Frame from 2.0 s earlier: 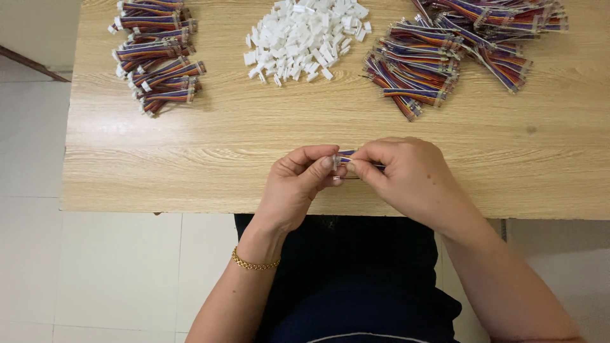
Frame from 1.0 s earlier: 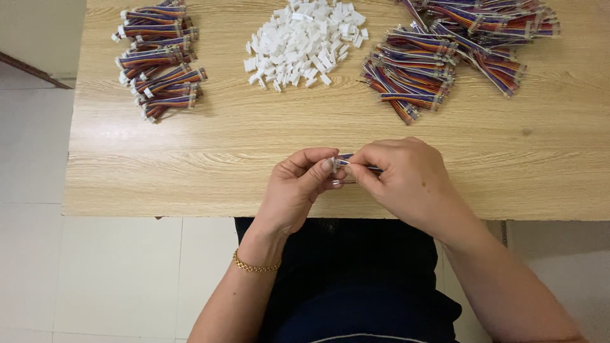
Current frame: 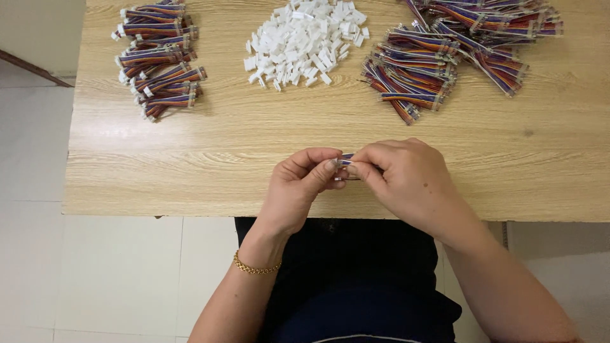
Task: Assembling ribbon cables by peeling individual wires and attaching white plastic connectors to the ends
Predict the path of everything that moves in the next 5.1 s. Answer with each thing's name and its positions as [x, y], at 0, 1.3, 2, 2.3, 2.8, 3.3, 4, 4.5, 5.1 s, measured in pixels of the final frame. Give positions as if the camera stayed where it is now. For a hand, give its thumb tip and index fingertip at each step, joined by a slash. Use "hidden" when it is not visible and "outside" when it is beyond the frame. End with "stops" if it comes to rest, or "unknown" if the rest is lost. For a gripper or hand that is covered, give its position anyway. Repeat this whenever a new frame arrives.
left hand: [334, 162]/[339, 153] [341, 166]/[342, 156] [338, 164]/[340, 154] [339, 164]/[340, 155] [337, 163]/[340, 154] [343, 166]/[345, 153] [344, 168]/[344, 155] [334, 162]/[337, 150] [341, 175]/[343, 163]
right hand: [357, 165]/[356, 169] [358, 163]/[366, 170] [354, 165]/[362, 171] [356, 162]/[362, 167] [348, 165]/[360, 172] [357, 167]/[361, 170] [352, 170]/[358, 174] [356, 163]/[351, 169] [345, 170]/[354, 180]

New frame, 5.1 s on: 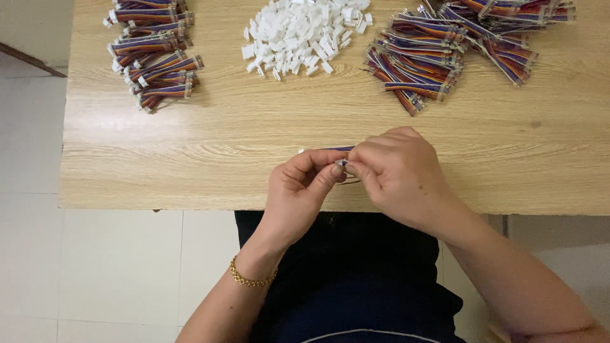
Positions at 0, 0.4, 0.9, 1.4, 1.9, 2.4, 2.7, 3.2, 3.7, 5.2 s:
multicolored ribbon cable: [362, 165] [348, 143] [358, 139] [355, 137] [360, 145] [354, 153] stops
white plastic connector: [339, 164] [311, 137] [321, 133] [319, 129] [328, 137] [323, 147] [325, 148] [327, 147] [328, 148] [331, 151]
left hand: [344, 167]/[346, 155] [306, 135]/[307, 121] [316, 145]/[321, 144] [317, 143]/[319, 143] [331, 155]/[335, 153] [321, 150]/[323, 138] [320, 150]/[328, 139] [322, 148]/[328, 138] [323, 148]/[328, 138] [325, 149]/[330, 146]
right hand: [348, 162]/[357, 173] [358, 153]/[355, 158] [364, 150]/[364, 155] [357, 145]/[364, 121] [343, 153]/[347, 151] [338, 160]/[348, 164] [345, 157]/[351, 162] [347, 154]/[354, 160] [349, 153]/[355, 158] [349, 158]/[358, 161]

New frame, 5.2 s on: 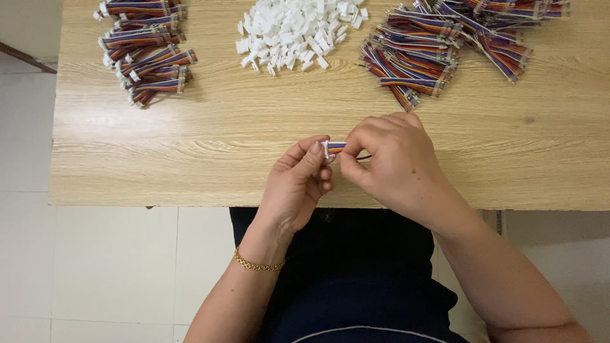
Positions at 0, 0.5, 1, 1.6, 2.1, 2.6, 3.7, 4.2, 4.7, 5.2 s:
multicolored ribbon cable: [353, 151] [353, 150] [352, 149] [355, 120] [350, 110] [339, 102] [343, 108] [342, 109] [345, 111] [332, 129]
white plastic connector: [326, 149] [327, 151] [325, 147] [329, 118] [324, 112] [316, 109] [318, 110] [314, 112] [319, 115] [299, 130]
left hand: [320, 147]/[325, 144] [321, 150]/[325, 142] [320, 146]/[324, 139] [323, 112]/[328, 110] [318, 106]/[322, 102] [309, 105]/[314, 100] [315, 108]/[315, 100] [310, 111]/[310, 103] [317, 117]/[317, 109] [300, 130]/[299, 120]
right hand: [344, 155]/[353, 159] [345, 154]/[353, 159] [343, 151]/[351, 160] [341, 124]/[346, 131] [340, 116]/[346, 124] [331, 110]/[340, 118] [329, 115]/[338, 121] [329, 118]/[338, 122] [326, 118]/[338, 124] [406, 109]/[410, 104]

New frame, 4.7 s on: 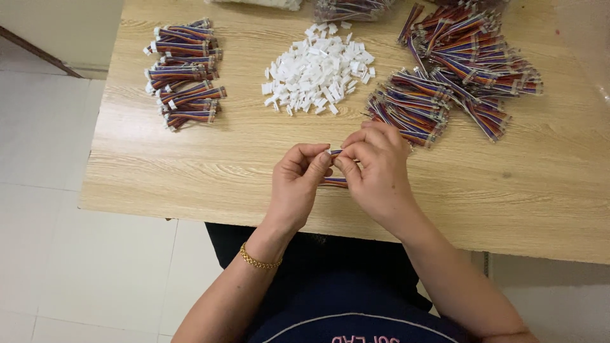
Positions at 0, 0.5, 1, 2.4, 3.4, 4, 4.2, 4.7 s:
multicolored ribbon cable: [351, 155] [337, 167] [339, 177] stops
white plastic connector: [328, 152] [308, 162] [310, 167] hidden hidden hidden hidden hidden
multicolored ribbon cable: [403, 131] [403, 131] [407, 132] [364, 160] [370, 163] [363, 177] [363, 178] [372, 165]
left hand: [326, 154]/[327, 147] [310, 162]/[309, 153] [303, 168]/[307, 157] [355, 172]/[360, 178] [345, 173]/[349, 181] [348, 179]/[346, 177] [346, 178]/[346, 180] [333, 139]/[339, 129]
right hand: [334, 157]/[344, 163] [403, 152]/[407, 149] [421, 147]/[429, 129] [376, 155]/[380, 127] [392, 154]/[387, 133] [361, 173]/[366, 174] [361, 174]/[367, 177] [366, 164]/[367, 170]

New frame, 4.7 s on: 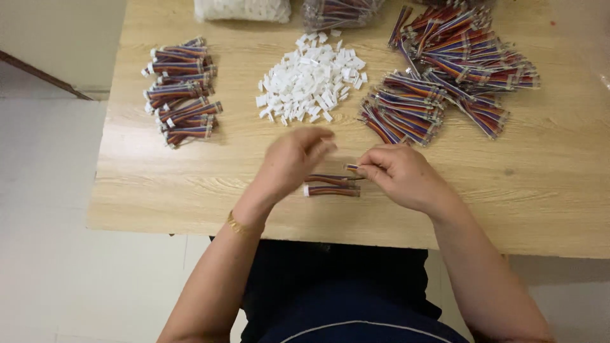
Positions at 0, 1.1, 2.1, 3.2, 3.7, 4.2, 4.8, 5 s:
multicolored ribbon cable: [365, 169] [358, 169] [339, 188] [342, 193] stops
white plastic connector: hidden [317, 157] [311, 183] [318, 186] stops
left hand: [325, 145]/[331, 134] [317, 162]/[316, 150] [302, 179]/[310, 173] [311, 183]/[318, 174] stops
right hand: [360, 168]/[362, 174] [350, 168]/[350, 173] [333, 188]/[334, 194] [334, 195]/[337, 201] [337, 196]/[340, 201] stops

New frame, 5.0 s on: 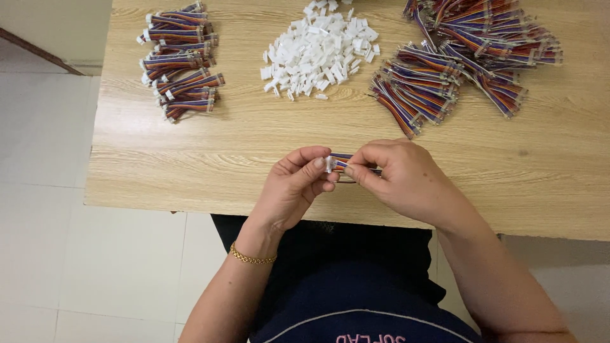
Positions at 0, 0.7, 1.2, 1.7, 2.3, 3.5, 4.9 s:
multicolored ribbon cable: [358, 170] [360, 168] [361, 168] [362, 167] [359, 168] [362, 163] [365, 145]
white plastic connector: [329, 164] [332, 164] [331, 163] [333, 164] [333, 163] [332, 160] [334, 142]
left hand: [322, 161]/[329, 152] [327, 162]/[329, 152] [326, 160]/[332, 150] [328, 162]/[331, 153] [327, 161]/[331, 152] [331, 161]/[332, 145] [330, 143]/[334, 137]
right hand: [350, 169]/[356, 175] [349, 169]/[356, 176] [349, 169]/[355, 175] [351, 168]/[355, 174] [348, 166]/[355, 176] [351, 161]/[354, 169] [356, 142]/[349, 144]

